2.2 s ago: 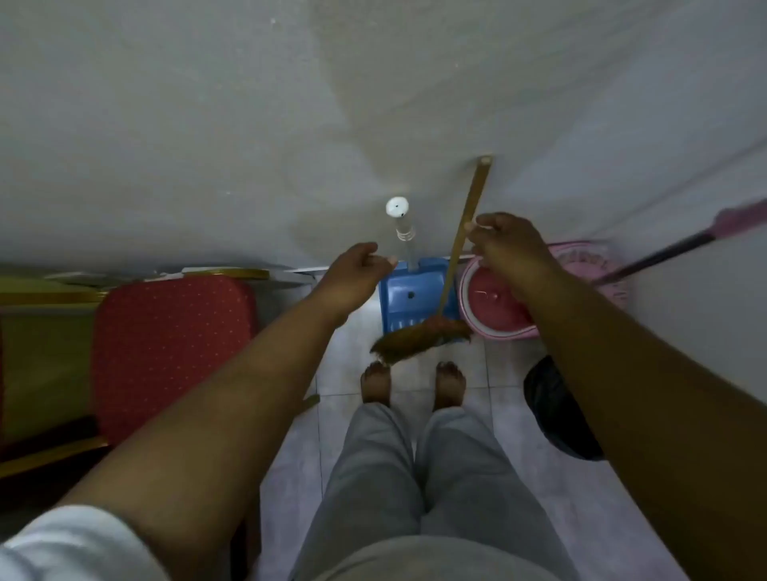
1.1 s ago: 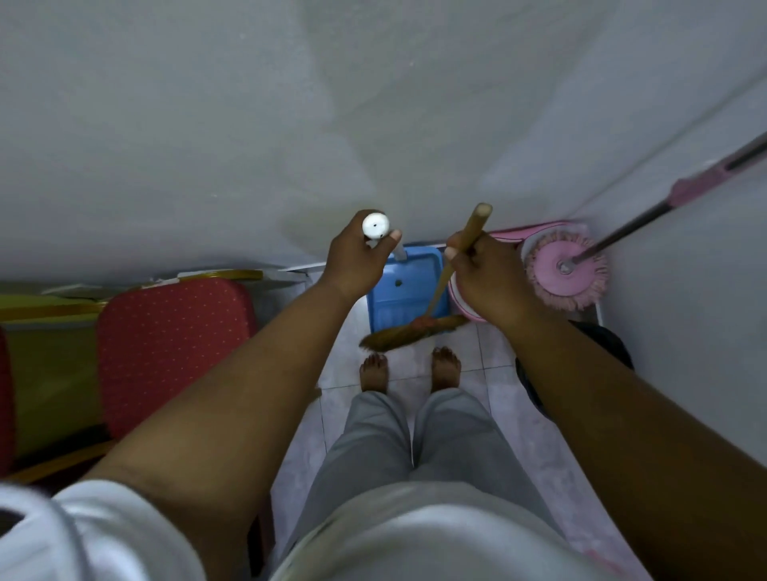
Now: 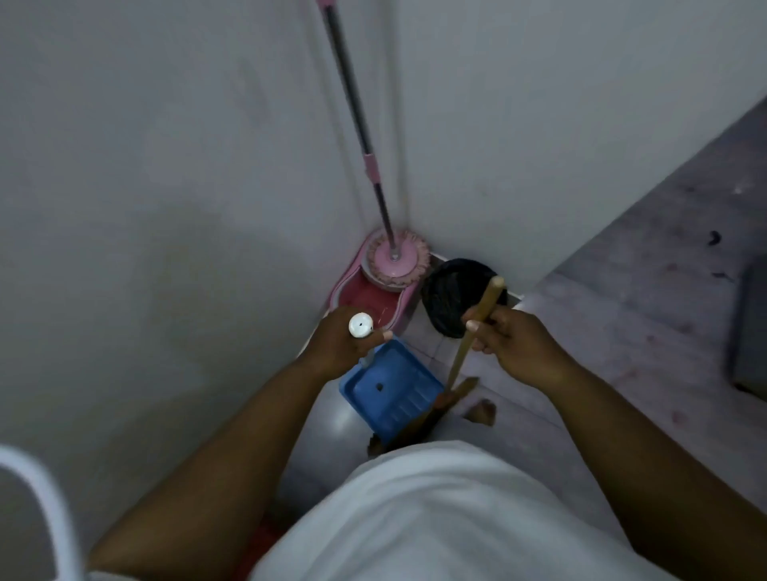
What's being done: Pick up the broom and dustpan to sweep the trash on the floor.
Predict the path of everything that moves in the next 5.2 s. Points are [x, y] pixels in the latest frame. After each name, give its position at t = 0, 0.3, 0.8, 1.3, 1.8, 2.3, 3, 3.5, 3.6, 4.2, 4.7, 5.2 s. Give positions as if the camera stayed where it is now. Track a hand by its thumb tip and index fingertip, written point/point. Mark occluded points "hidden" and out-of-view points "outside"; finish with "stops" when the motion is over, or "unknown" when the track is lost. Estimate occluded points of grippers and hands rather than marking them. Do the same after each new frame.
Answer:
straw broom with wooden handle: [457, 367] [555, 408] outside outside outside outside outside outside outside outside outside outside
blue dustpan with white handle: [386, 386] [461, 406] [638, 463] outside outside outside outside outside outside outside outside outside
left hand: [391, 334]/[365, 339] [499, 358]/[486, 352] [657, 413]/[658, 423] outside/[764, 471] outside outside outside outside outside outside outside outside
right hand: [470, 323]/[462, 321] [615, 374]/[607, 366] outside outside outside outside outside outside outside outside outside outside

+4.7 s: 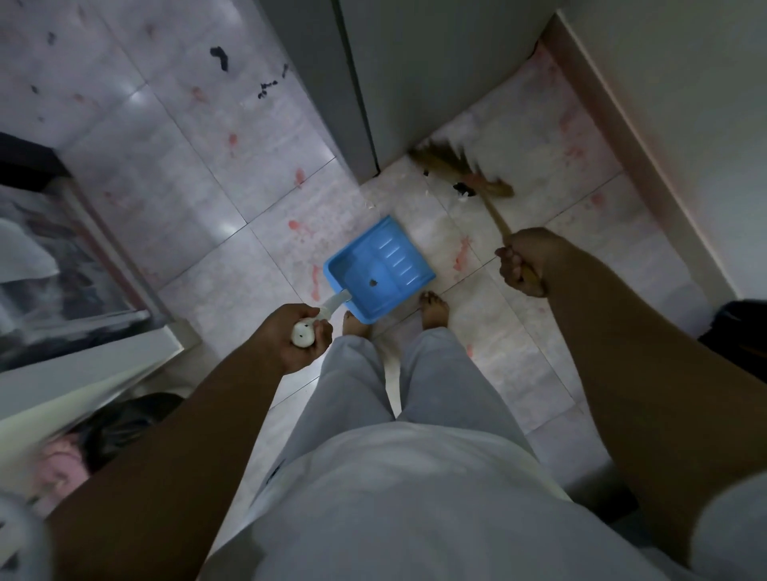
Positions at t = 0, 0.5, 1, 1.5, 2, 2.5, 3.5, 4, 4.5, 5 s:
straw broom with wooden handle: [491, 210] [407, 210] [453, 223] [525, 199] [485, 262] [477, 256] [438, 304] [463, 290] [356, 271] [197, 275]
blue dustpan with white handle: [376, 272] [335, 291] [325, 297] [348, 275] [353, 271] [340, 274] [322, 291] [316, 294] [256, 311] [140, 362]
black and white trash scraps: [461, 189] [454, 193] [444, 197] [425, 205] [402, 225] [344, 270] [327, 285] [322, 287] [266, 301] [161, 349]
left hand: [319, 315]/[329, 321] [279, 342]/[294, 346] [270, 346]/[285, 351] [292, 310]/[303, 319] [309, 287]/[312, 294] [295, 303]/[301, 310] [280, 317]/[287, 323] [267, 326]/[276, 331] [211, 381]/[234, 376] [114, 449]/[129, 442]
right hand: [507, 248]/[499, 253] [446, 259]/[443, 276] [502, 283]/[513, 302] [564, 264]/[556, 277] [530, 314]/[522, 323] [535, 322]/[526, 332] [484, 353]/[476, 364] [528, 357]/[516, 370] [430, 308]/[426, 323] [276, 302]/[265, 321]

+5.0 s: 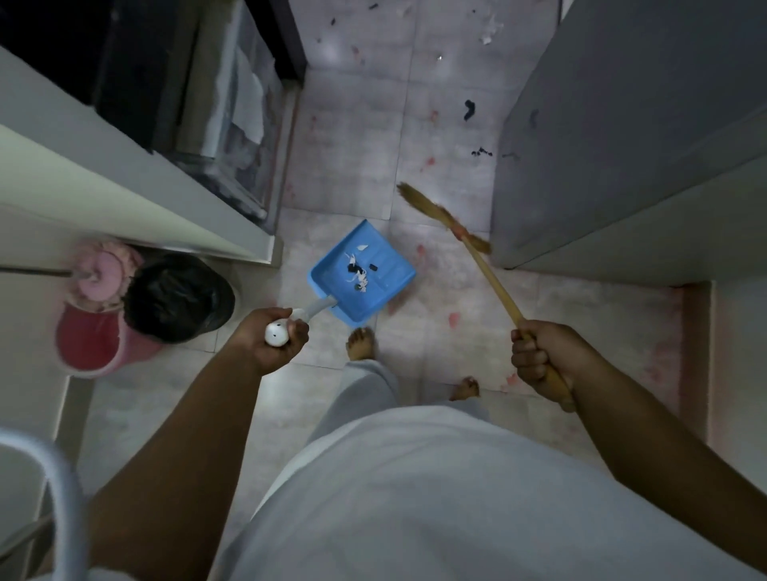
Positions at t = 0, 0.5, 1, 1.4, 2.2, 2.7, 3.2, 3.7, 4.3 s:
straw broom with wooden handle: [484, 266] [425, 172] [443, 44] outside outside outside outside outside outside
blue dustpan with white handle: [360, 274] [304, 203] [330, 72] outside outside outside outside outside outside
black and white trash scraps: [358, 273] [311, 207] [333, 89] outside outside outside outside outside outside
left hand: [292, 314]/[304, 318] [244, 234]/[256, 239] [261, 97]/[272, 108] outside outside outside outside outside outside
right hand: [515, 324]/[514, 332] [463, 235]/[458, 239] [467, 102]/[465, 95] [509, 30]/[507, 14] outside outside outside outside outside

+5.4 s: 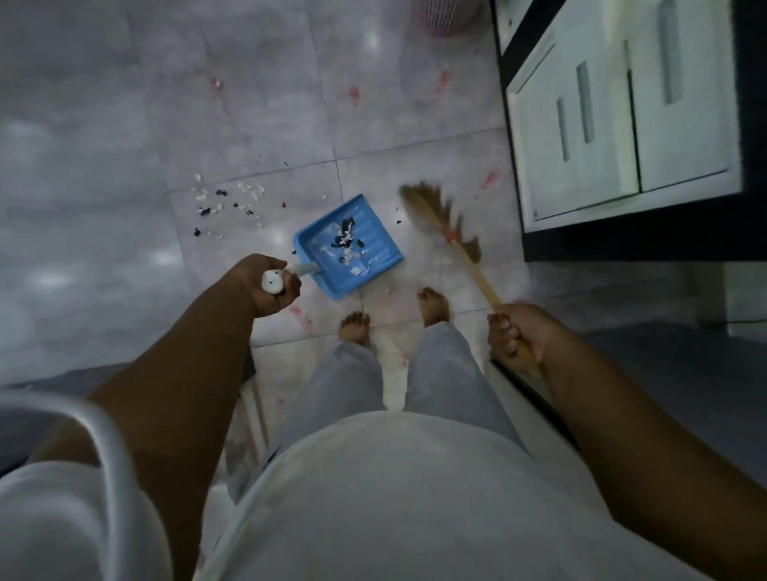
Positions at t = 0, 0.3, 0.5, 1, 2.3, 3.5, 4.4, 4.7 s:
straw broom with wooden handle: [470, 265] [470, 258] [475, 225] [382, 205] [399, 167] outside outside outside
blue dustpan with white handle: [346, 247] [353, 252] [349, 265] [312, 342] [272, 269] [148, 95] [193, 120] [229, 168]
black and white trash scraps: [346, 243] [354, 247] [348, 261] [311, 340] [272, 265] [145, 92] [190, 119] [226, 166]
left hand: [289, 267]/[300, 280] [299, 282]/[312, 293] [296, 318]/[312, 327] [275, 419]/[296, 420] [241, 338]/[259, 335] [143, 176]/[162, 173] [228, 194]/[234, 178] [265, 230]/[273, 216]
right hand: [497, 318]/[503, 322] [550, 317]/[556, 330] [553, 267]/[559, 278] [438, 223]/[437, 229] [493, 195]/[499, 207] outside outside outside

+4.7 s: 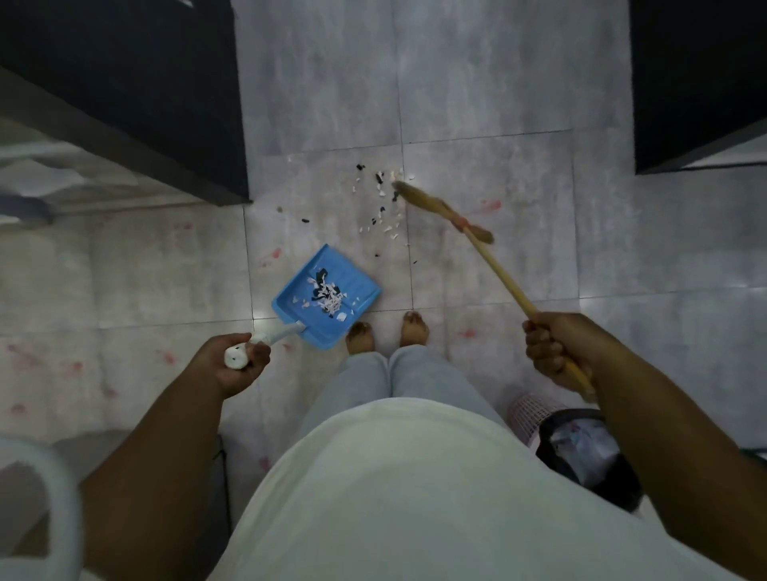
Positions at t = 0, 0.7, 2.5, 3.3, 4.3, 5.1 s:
straw broom with wooden handle: [485, 254] [418, 237] [420, 308] [385, 287] [300, 214] [340, 272]
blue dustpan with white handle: [325, 297] [288, 304] [295, 309] [280, 324] [255, 328] [267, 323]
black and white trash scraps: [327, 295] [290, 302] [296, 307] [283, 321] [257, 326] [269, 320]
left hand: [254, 336]/[269, 341] [227, 346]/[241, 352] [239, 348]/[253, 353] [228, 374]/[243, 378] [220, 381]/[238, 381] [231, 379]/[249, 379]
right hand: [529, 320]/[529, 326] [459, 275]/[456, 277] [457, 349]/[457, 355] [440, 328]/[436, 337] [348, 233]/[343, 239] [389, 300]/[387, 308]

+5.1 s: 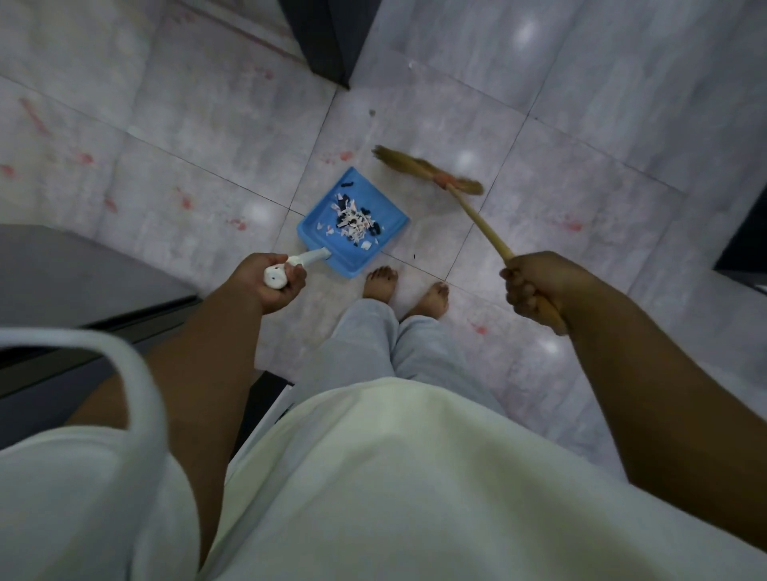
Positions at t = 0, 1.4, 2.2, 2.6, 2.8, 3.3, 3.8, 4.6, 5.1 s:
straw broom with wooden handle: [472, 213] [489, 340] [449, 312] [506, 173] [527, 96] outside [555, 48] [575, 125] [547, 66]
blue dustpan with white handle: [351, 223] [366, 207] [344, 214] [358, 170] [372, 143] [400, 108] [394, 108] [437, 115] [393, 148]
black and white trash scraps: [355, 222] [350, 220] [329, 228] [348, 191] [365, 164] [403, 130] [397, 130] [435, 135] [397, 168]
left hand: [291, 259]/[304, 269] [285, 199]/[289, 214] [264, 205]/[272, 218] [271, 185]/[283, 201] [293, 172]/[306, 186] [361, 156]/[374, 170] [357, 158]/[368, 174] [386, 158]/[391, 173] [348, 220]/[360, 228]
right hand: [503, 268]/[503, 275] [480, 424]/[483, 437] [461, 399]/[455, 409] [521, 254]/[515, 257] [550, 166]/[546, 169] [549, 8]/[551, 8] [666, 97]/[665, 105] [653, 184]/[666, 180] [653, 115]/[658, 121]

